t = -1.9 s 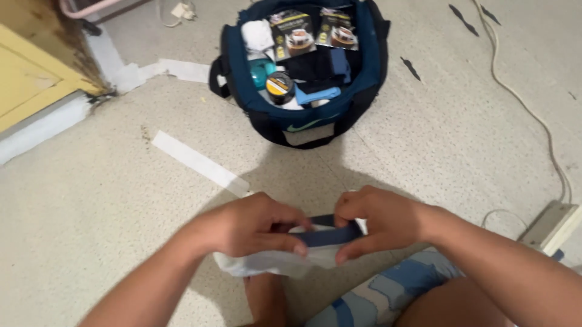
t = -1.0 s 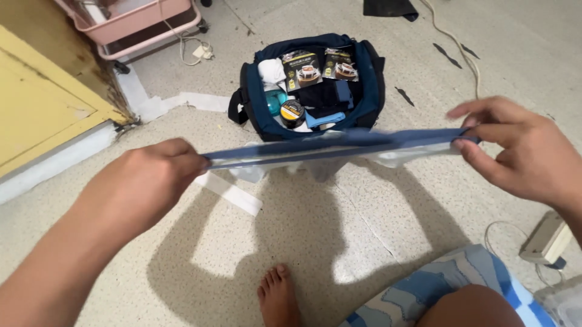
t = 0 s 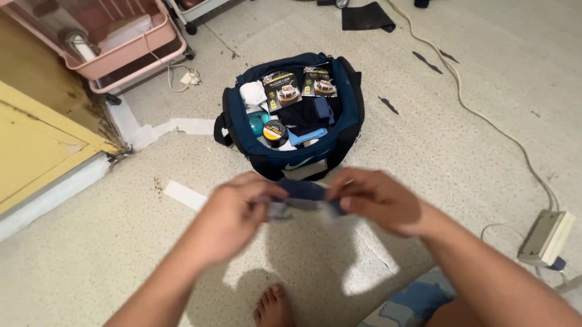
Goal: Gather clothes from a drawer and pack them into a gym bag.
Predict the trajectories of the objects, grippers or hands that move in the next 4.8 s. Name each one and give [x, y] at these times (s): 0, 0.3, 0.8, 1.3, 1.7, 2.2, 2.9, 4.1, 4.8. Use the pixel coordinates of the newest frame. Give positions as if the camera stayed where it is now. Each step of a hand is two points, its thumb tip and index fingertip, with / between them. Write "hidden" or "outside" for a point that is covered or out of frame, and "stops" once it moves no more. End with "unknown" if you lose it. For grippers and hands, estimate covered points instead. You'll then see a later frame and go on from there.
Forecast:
grey underwear with navy waistband: [306, 202] [296, 190] [302, 234] [291, 189] [281, 154] [320, 247] [324, 245] [311, 227] [281, 208]
left hand: [265, 202]/[283, 201] [311, 208]/[303, 186] [301, 228]/[297, 213] [242, 177]/[242, 172] [238, 145]/[234, 133] [284, 294]/[293, 286] [294, 236]/[294, 226] [317, 244]/[312, 228] [274, 196]/[276, 189]
right hand: [345, 209]/[334, 204] [307, 194]/[306, 190] [306, 217]/[312, 213] [332, 194]/[335, 183] [321, 139]/[330, 124] [348, 285]/[342, 271] [350, 234]/[349, 230] [317, 238]/[318, 218] [300, 236]/[288, 204]

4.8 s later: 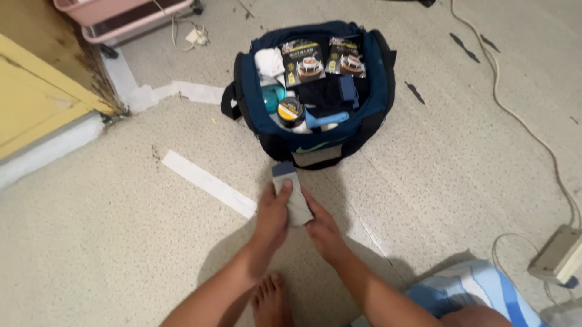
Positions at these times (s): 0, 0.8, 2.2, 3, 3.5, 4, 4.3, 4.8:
grey underwear with navy waistband: [292, 194] [341, 60] hidden hidden hidden hidden hidden hidden
dark blue gym bag: [313, 89] [313, 89] [331, 55] [308, 66] [306, 82] [308, 86] [308, 87] [309, 80]
left hand: [286, 181]/[288, 174] [350, 75]/[348, 38] [279, 119]/[282, 103] [318, 110]/[317, 89] [342, 111]/[351, 79] [343, 112]/[354, 82] stops
right hand: [310, 227]/[299, 191] [362, 230]/[372, 196] [398, 61]/[403, 19] [351, 108]/[347, 107] [362, 39]/[348, 34] [359, 37]/[359, 34] [365, 33]/[365, 32] [383, 118]/[377, 116]

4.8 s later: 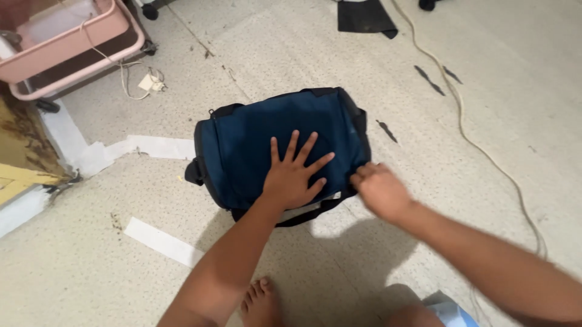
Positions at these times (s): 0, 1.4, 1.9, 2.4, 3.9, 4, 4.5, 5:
dark blue gym bag: [282, 151] [283, 151] [286, 149] [284, 149] [278, 155] [277, 162] [278, 166] [272, 163]
left hand: [325, 182]/[332, 154] [241, 219]/[218, 206] [232, 211]/[223, 206] [223, 221]/[212, 215] [260, 195]/[269, 164] [265, 178]/[266, 166] [270, 134]/[274, 124] [262, 145]/[267, 135]
right hand: [365, 189]/[358, 184] [253, 218]/[262, 223] [214, 165]/[212, 176] [262, 149]/[257, 160] [356, 255]/[360, 252] [357, 241]/[363, 217] [297, 142]/[299, 125] [294, 142]/[297, 136]

